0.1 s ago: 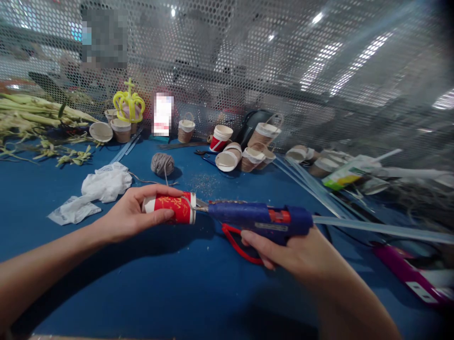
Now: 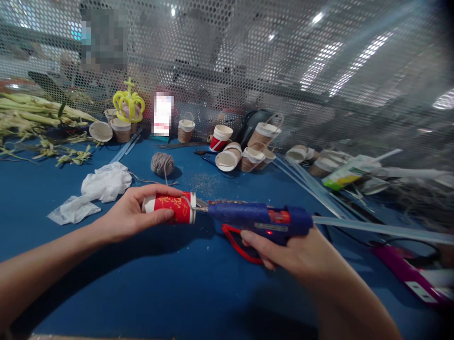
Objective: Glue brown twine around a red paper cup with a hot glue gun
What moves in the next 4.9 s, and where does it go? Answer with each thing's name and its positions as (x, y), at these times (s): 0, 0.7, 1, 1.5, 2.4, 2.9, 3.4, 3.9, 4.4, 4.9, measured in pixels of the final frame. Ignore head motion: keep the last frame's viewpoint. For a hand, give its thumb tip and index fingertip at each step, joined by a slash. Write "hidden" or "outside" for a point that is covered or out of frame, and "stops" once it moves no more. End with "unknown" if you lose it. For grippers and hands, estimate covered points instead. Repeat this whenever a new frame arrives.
blue hot glue gun: (266, 223) (267, 222) (268, 220) (269, 220) (263, 218) (264, 217) (263, 215) (262, 208) (261, 210) (256, 202)
right hand: (238, 233)/(267, 258) (237, 233)/(269, 259) (239, 229)/(273, 261) (239, 228)/(273, 260) (237, 228)/(264, 259) (238, 228)/(254, 249) (239, 225)/(244, 243) (240, 220)/(251, 245) (238, 223)/(253, 248) (239, 214)/(245, 235)

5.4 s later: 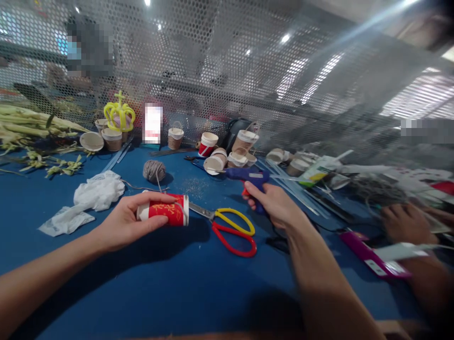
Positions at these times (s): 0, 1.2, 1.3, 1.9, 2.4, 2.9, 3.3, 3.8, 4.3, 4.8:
red paper cup: (166, 211) (176, 235) (177, 236) (175, 235) (175, 232) (175, 230) stops
blue hot glue gun: (250, 178) (231, 195) stops
strand of brown twine: (160, 186) (176, 202) (181, 199) (200, 200) (199, 202) (195, 202) (192, 202) (190, 205) stops
left hand: (169, 216)/(174, 203) (172, 246)/(184, 236) (174, 246)/(185, 232) (174, 242)/(182, 224) (173, 244)/(182, 228) (173, 243)/(182, 229) (171, 240)/(180, 225) (173, 239)/(180, 224) (173, 242)/(181, 230) (171, 242)/(181, 231)
right hand: (241, 183)/(245, 195) (180, 225)/(177, 221) (184, 217)/(184, 216) (198, 199)/(200, 200) (196, 200)/(199, 203) (193, 203)/(196, 204) (190, 205)/(193, 207) stops

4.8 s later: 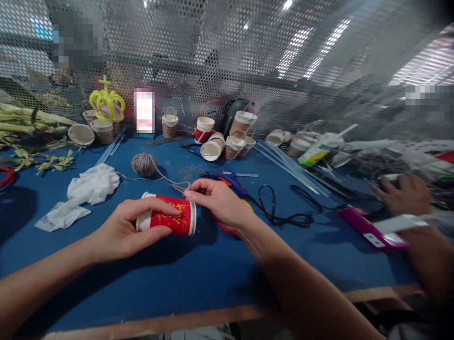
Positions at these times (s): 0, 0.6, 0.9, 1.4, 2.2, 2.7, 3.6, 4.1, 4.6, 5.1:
red paper cup: (169, 215) (169, 214) (169, 214) (169, 213) (160, 200) (161, 203) (166, 210) (174, 206) (182, 194) (164, 210)
strand of brown twine: (185, 192) (185, 192) (185, 191) (185, 191) (155, 174) (155, 174) (169, 185) (158, 167) stops
left hand: (167, 229)/(176, 218) (168, 227)/(176, 216) (167, 226)/(177, 215) (167, 225)/(176, 214) (162, 194)/(161, 186) (161, 192)/(161, 185) (164, 197)/(168, 186) (162, 194)/(164, 174) (164, 200)/(162, 188) (157, 176)/(169, 197)
right hand: (183, 193)/(186, 195) (184, 193)/(187, 196) (183, 192)/(187, 195) (184, 192)/(187, 197) (183, 209)/(185, 202) (193, 191)/(195, 200) (189, 200)/(191, 208) (195, 194)/(195, 201) (202, 187)/(199, 193) (193, 210)/(197, 218)

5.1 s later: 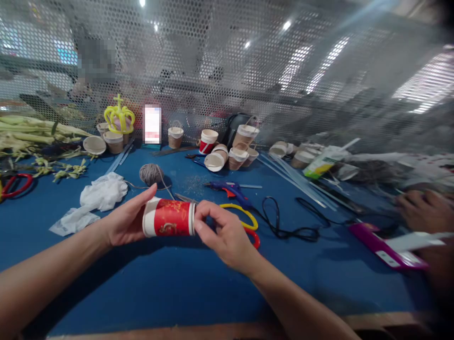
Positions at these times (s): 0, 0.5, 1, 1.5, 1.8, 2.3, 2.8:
red paper cup: (170, 218) (172, 204) (163, 210) (167, 211) (170, 211) (170, 211) (169, 218)
strand of brown twine: (168, 190) (168, 190) (168, 190) (168, 190) (179, 192) (174, 190) (165, 191)
left hand: (164, 187)/(175, 207) (176, 202)/(179, 202) (161, 200)/(165, 211) (168, 221)/(178, 226) (172, 225)/(181, 226) (174, 226)/(179, 225) (177, 215)/(176, 223)
right hand: (197, 220)/(201, 228) (218, 196)/(223, 207) (233, 197)/(238, 201) (198, 188)/(195, 202) (191, 199)/(193, 211) (198, 195)/(186, 201) (187, 209)/(168, 210)

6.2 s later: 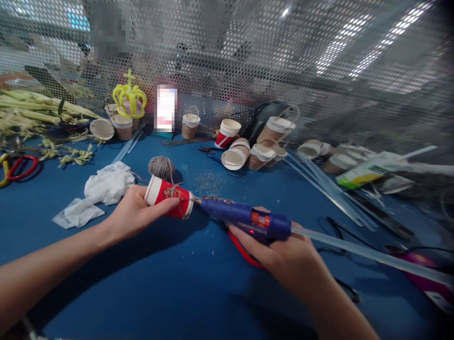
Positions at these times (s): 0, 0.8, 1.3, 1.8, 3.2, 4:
left hand: (179, 203)/(179, 207) (179, 201)/(180, 208) (177, 198)/(179, 203) (177, 197)/(179, 202) (176, 206)/(170, 217) (177, 209)/(158, 224)

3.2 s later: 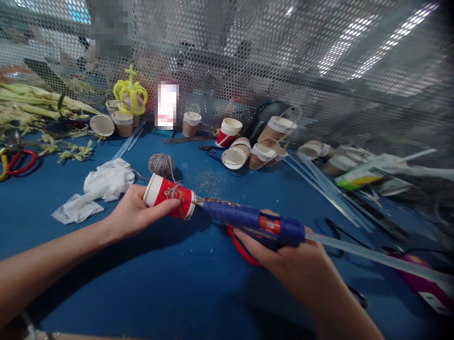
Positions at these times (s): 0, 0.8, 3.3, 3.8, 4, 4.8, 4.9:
red paper cup: (171, 197) (171, 199) (170, 196) (170, 197) (171, 199) (179, 214) (180, 217)
blue hot glue gun: hidden (256, 220) (259, 218) (254, 180) (246, 184) (260, 206) (260, 206)
strand of brown twine: (173, 176) (173, 176) (173, 176) (173, 176) (173, 176) (183, 194) (192, 195)
left hand: (176, 203)/(170, 214) (177, 206)/(158, 220) (177, 200)/(176, 209) (177, 203)/(177, 209) (178, 203)/(177, 210) (186, 227)/(182, 234) (188, 223)/(186, 230)

